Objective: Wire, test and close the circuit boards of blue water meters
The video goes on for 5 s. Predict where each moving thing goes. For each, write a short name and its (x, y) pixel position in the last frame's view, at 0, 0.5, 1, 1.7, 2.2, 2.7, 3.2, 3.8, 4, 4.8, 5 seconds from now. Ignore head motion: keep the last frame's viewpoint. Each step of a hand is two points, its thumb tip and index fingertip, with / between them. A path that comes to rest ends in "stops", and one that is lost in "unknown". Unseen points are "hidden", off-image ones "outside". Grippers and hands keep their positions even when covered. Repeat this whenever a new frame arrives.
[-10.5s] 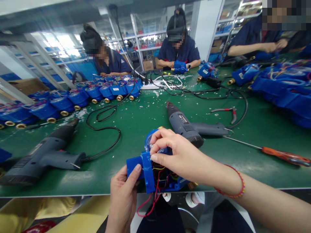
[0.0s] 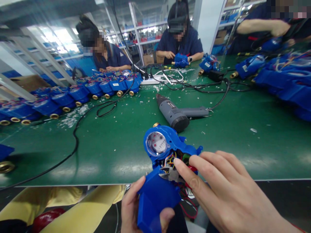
blue water meter body with brass fittings: hidden (170, 152) (167, 149) (167, 148) (171, 152) (174, 153) (177, 154) stops
blue plastic meter cover: hidden (151, 195) (143, 181) (143, 182) (161, 196) (184, 204) (219, 192) (222, 183) (222, 187) stops
red-handled cutting pliers: (182, 172) (206, 161) (187, 174) (181, 170) (242, 146) (257, 174) (279, 217) (263, 203) (265, 205) (266, 201) (269, 202)
right hand: (196, 185)/(176, 163) (200, 165)/(189, 149) (192, 169)/(176, 154) (190, 166)/(177, 161) (242, 155)/(218, 145) unknown

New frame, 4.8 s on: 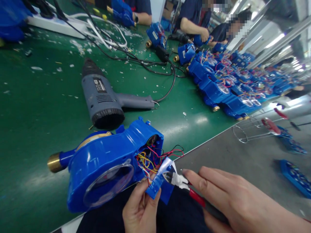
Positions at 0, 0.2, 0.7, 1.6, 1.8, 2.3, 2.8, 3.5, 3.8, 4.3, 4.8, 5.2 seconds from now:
blue plastic meter cover: (161, 180) (162, 179) (163, 177) (162, 176) (163, 175) (162, 174) (162, 175) (163, 175) (162, 176) (159, 176) stops
red-handled cutting pliers: (190, 188) (192, 190) (190, 195) (189, 193) (190, 190) (189, 186) (188, 185) (202, 159) (221, 161) (186, 189) (185, 191) (190, 180)
left hand: (157, 186)/(150, 182) (159, 186)/(151, 180) (158, 186)/(154, 178) (156, 185)/(152, 177) (156, 185)/(153, 175) (156, 185)/(152, 175) (155, 185)/(152, 175) (155, 185)/(153, 175) (156, 184)/(153, 176) (158, 180)/(154, 178) (158, 181)/(154, 176) (157, 180)/(155, 175)
right hand: (210, 196)/(184, 177) (212, 197)/(184, 171) (208, 212)/(183, 172) (209, 201)/(182, 176) (212, 203)/(183, 176) (210, 193)/(183, 172) (206, 194)/(180, 165) (209, 167)/(192, 143) (224, 169)/(212, 146) (201, 199)/(175, 171) (197, 202)/(176, 173) (198, 189)/(181, 169)

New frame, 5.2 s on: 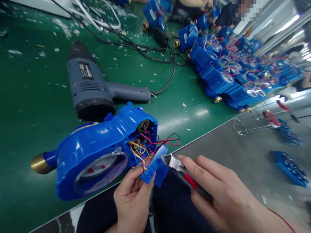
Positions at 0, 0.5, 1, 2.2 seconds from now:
red-handled cutting pliers: (188, 173) (178, 192) (178, 198) (178, 195)
right hand: (196, 182)/(178, 162) (192, 204)/(170, 169) (199, 207)/(170, 179) (194, 203)/(169, 177)

